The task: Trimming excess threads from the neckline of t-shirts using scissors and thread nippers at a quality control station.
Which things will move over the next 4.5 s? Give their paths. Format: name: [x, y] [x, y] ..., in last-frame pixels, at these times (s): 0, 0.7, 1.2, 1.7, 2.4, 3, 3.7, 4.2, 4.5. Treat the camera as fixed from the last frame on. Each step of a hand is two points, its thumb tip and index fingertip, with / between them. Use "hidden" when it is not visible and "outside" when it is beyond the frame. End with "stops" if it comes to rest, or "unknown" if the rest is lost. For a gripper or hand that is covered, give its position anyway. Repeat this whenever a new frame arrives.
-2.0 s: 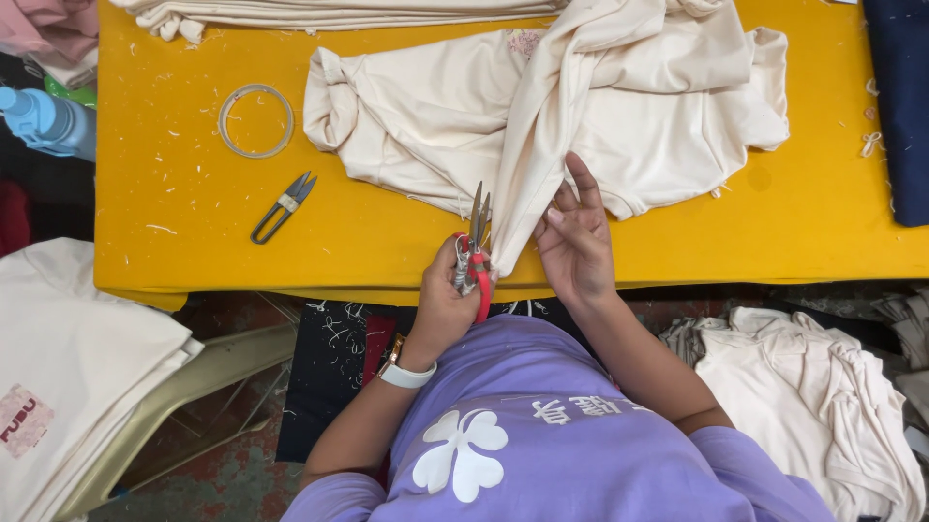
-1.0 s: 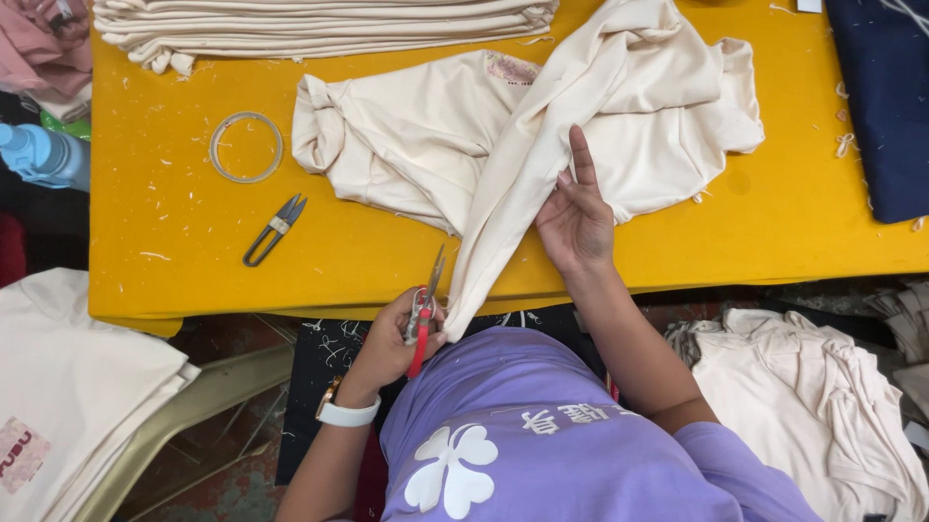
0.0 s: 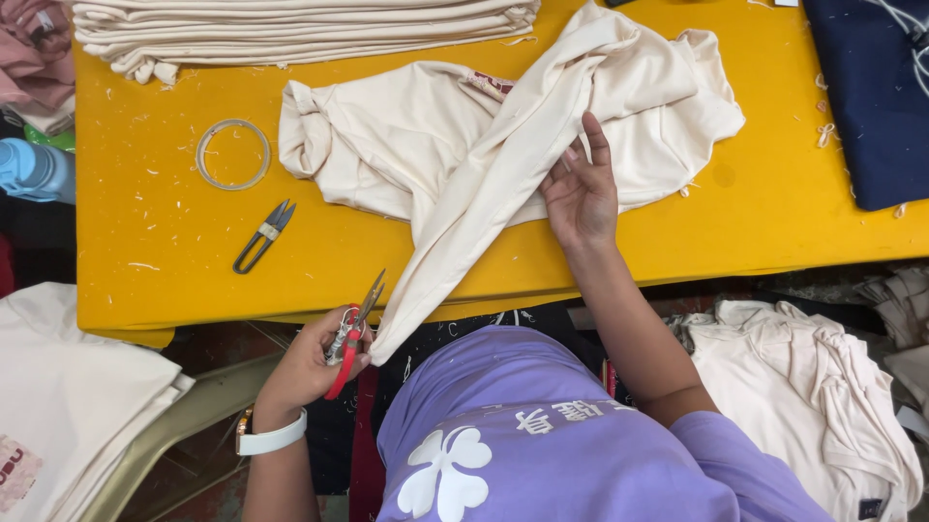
red-handled scissors: [356, 331] [498, 250] [531, 264] [535, 260] [527, 261] [534, 256] [540, 253] [541, 258] [549, 252]
left hand: [373, 358]/[375, 336] [500, 288]/[488, 256] [517, 297]/[517, 272] [514, 298]/[516, 274] [509, 295]/[512, 275] [517, 295]/[518, 272] [523, 293]/[526, 266] [521, 296]/[526, 271] [530, 293]/[533, 261]
right hand: [568, 159]/[586, 125] [575, 225]/[617, 165] [582, 234]/[633, 168] [579, 230]/[631, 170] [580, 226]/[621, 172] [582, 223]/[615, 175] [582, 228]/[618, 178] [593, 223]/[620, 183] [589, 228]/[625, 175]

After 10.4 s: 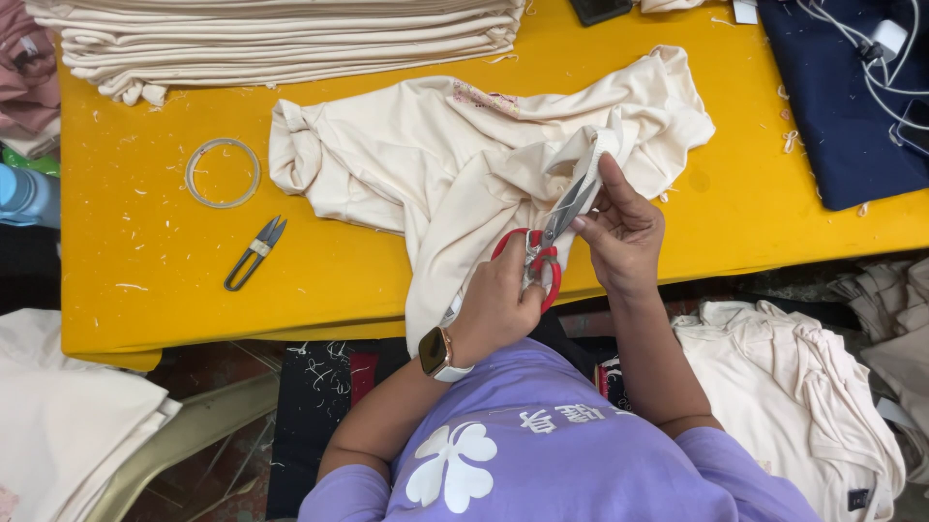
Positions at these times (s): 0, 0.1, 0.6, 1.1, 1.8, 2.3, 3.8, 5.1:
cream t-shirt with FUBU print: [491, 157] [491, 157] [491, 157] [490, 157] [490, 157] [491, 156] [501, 174] hidden
red-handled scissors: [544, 244] [543, 246] [550, 243] [552, 240] [554, 236] [541, 231] [424, 206] [212, 242]
left hand: [536, 288]/[534, 257] [533, 289]/[535, 261] [544, 285]/[541, 258] [546, 285]/[541, 257] [548, 272]/[548, 240] [536, 267]/[536, 238] [443, 247]/[422, 205] unknown
right hand: [569, 223]/[606, 162] [571, 222]/[605, 164] [573, 220]/[611, 160] [583, 216]/[619, 165] [573, 224]/[611, 172] [573, 227]/[612, 174] [635, 212]/[661, 178] unknown

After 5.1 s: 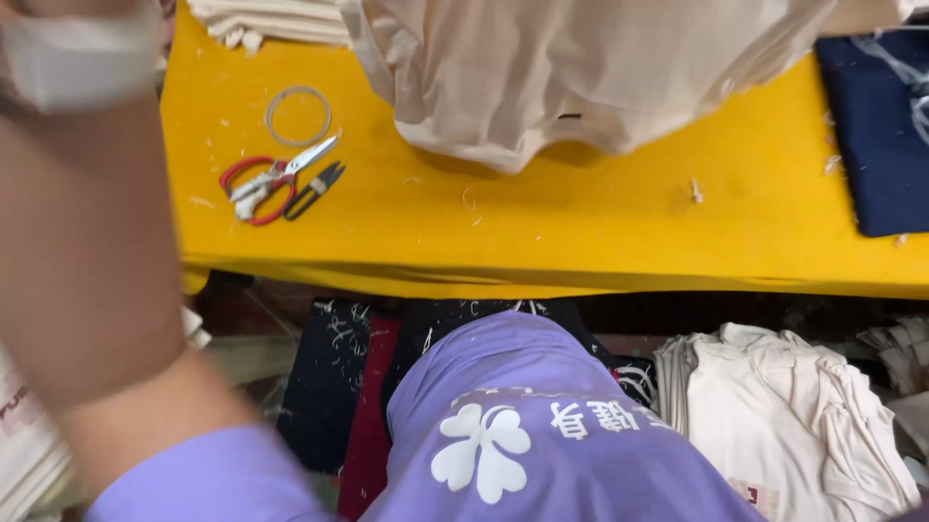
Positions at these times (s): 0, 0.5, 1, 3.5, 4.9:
cream t-shirt with FUBU print: hidden hidden [552, 186] [556, 186] [511, 184]

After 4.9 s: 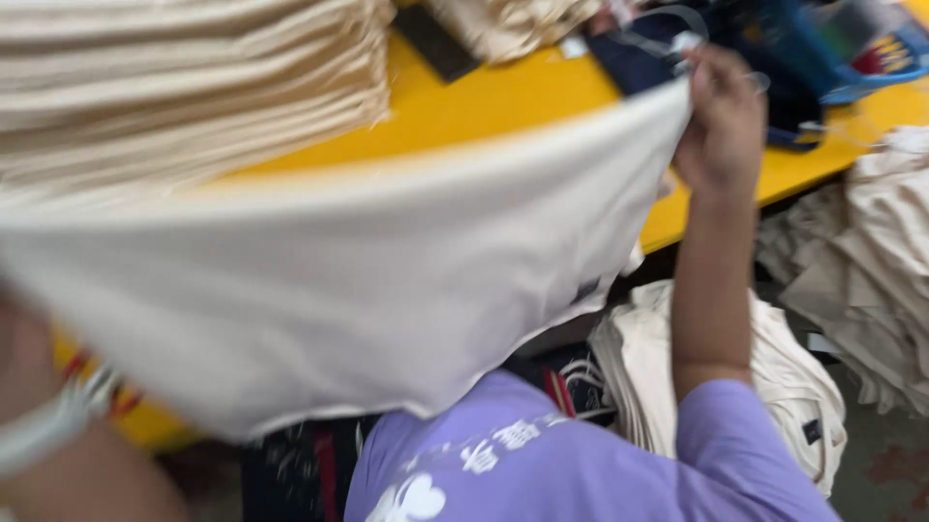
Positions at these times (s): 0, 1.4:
cream t-shirt with FUBU print: [356, 283] [393, 267]
left hand: outside/[23, 140] [200, 304]/[222, 272]
right hand: [693, 76]/[698, 57] [658, 187]/[666, 171]

